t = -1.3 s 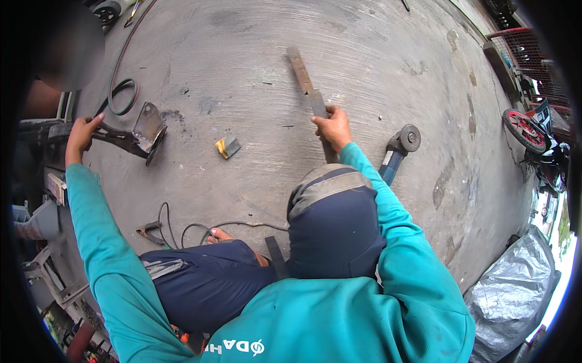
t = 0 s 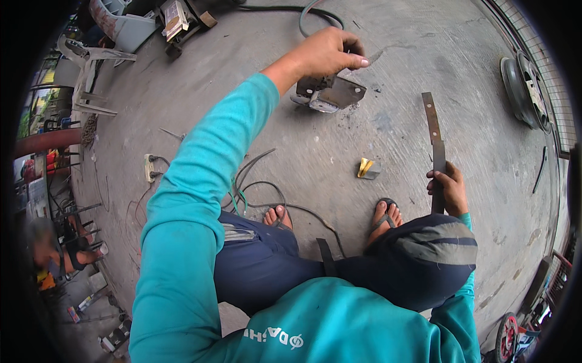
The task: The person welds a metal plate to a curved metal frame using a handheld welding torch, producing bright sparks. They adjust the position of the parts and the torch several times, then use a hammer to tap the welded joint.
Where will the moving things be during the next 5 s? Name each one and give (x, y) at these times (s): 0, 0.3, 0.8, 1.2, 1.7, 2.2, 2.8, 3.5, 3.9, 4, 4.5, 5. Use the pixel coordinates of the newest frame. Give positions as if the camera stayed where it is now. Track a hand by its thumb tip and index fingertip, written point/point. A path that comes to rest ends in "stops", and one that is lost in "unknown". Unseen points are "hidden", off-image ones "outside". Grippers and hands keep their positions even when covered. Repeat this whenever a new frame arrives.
long bent metal strip with holes: (438, 159) (488, 153) (500, 120) (501, 114) (504, 117) (514, 105) (440, 55) (428, 66) (427, 69) (431, 66) (443, 62) (456, 68)
locking pliers: (320, 78) (313, 64) (309, 68) (304, 58) (287, 63) (267, 77) (263, 78) (270, 73) (271, 72) (270, 73) (265, 76) (266, 76)
welded metal bracket: (333, 94) (329, 88) (330, 101) (339, 85) (331, 83) (317, 94) (312, 99) stops
left hand: (367, 62)/(360, 57) (334, 34)/(327, 36) (306, 36)/(298, 28) (296, 30)/(285, 40) (269, 36)/(265, 46) (238, 49)/(238, 60) (236, 55)/(235, 61) (242, 52)/(239, 57) stops
right hand: (439, 173)/(437, 163) (507, 151)/(481, 128) (505, 111)/(505, 114) (499, 100)/(493, 97) (503, 103)/(493, 104) (542, 110)/(525, 105) (440, 40)/(424, 49) (419, 50)/(406, 58) (420, 53)/(406, 63) (422, 51)/(408, 60) (442, 47)/(427, 58) (457, 53)/(438, 61)

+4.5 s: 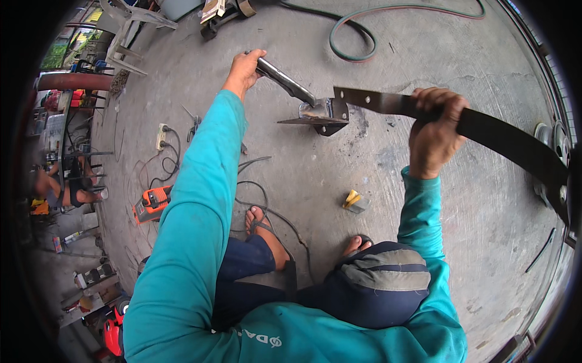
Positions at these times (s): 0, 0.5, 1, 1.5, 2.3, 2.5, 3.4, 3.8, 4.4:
long bent metal strip with holes: (459, 118) (472, 130) (447, 135) (444, 129) (495, 174) (493, 152) (470, 137) (493, 163) (494, 158)
locking pliers: (283, 80) (284, 80) (284, 80) (284, 79) (299, 92) (282, 99) (260, 146) (300, 141) (331, 115)
welded metal bracket: (323, 116) (324, 116) (324, 116) (324, 115) (337, 128) (329, 134) (297, 125) (344, 124) (373, 132)
left hand: (266, 50)/(263, 54) (266, 50)/(263, 53) (264, 50)/(262, 54) (263, 52)/(261, 56) (284, 59)/(280, 56) (270, 74)/(268, 73) (253, 167)/(257, 163) (283, 165)/(284, 159) (300, 126)/(297, 119)
right hand: (464, 100)/(441, 108) (480, 112)/(454, 115) (455, 119)/(431, 120) (449, 115)/(428, 118) (515, 178)/(482, 149) (502, 143)/(473, 135) (461, 133)/(447, 134) (521, 163)/(492, 160) (512, 157)/(478, 150)

